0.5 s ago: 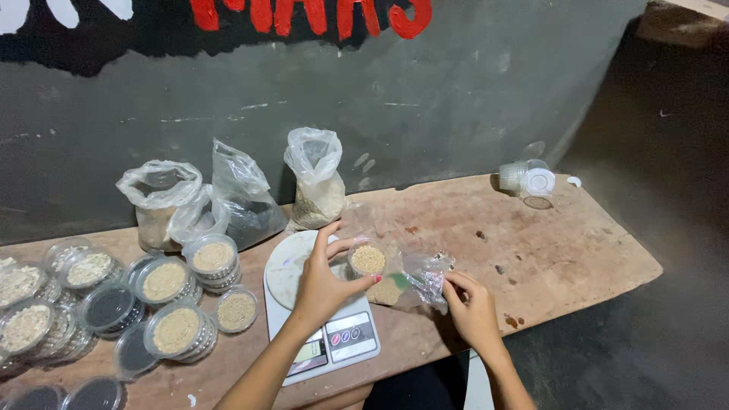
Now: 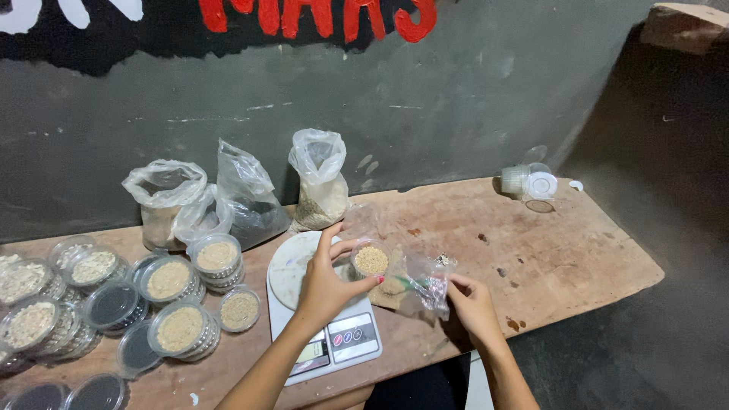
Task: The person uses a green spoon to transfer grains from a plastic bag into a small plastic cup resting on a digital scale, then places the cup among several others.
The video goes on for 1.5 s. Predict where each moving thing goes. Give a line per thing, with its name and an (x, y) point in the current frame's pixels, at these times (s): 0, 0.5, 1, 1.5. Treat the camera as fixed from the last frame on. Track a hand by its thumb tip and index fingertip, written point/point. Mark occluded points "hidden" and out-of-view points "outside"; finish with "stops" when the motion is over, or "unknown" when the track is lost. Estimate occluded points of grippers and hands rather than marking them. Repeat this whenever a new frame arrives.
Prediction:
small clear plastic cup of grains: (370, 261) (371, 263) (372, 263) (388, 281)
green spoon: (411, 285) (413, 292) (449, 289) (496, 288)
left hand: (379, 278)/(349, 226) (381, 280)/(350, 226) (381, 281)/(352, 226) (396, 301)/(378, 241)
right hand: (440, 278)/(430, 275) (431, 289)/(423, 280) (474, 285)/(464, 281) (534, 288)/(521, 282)

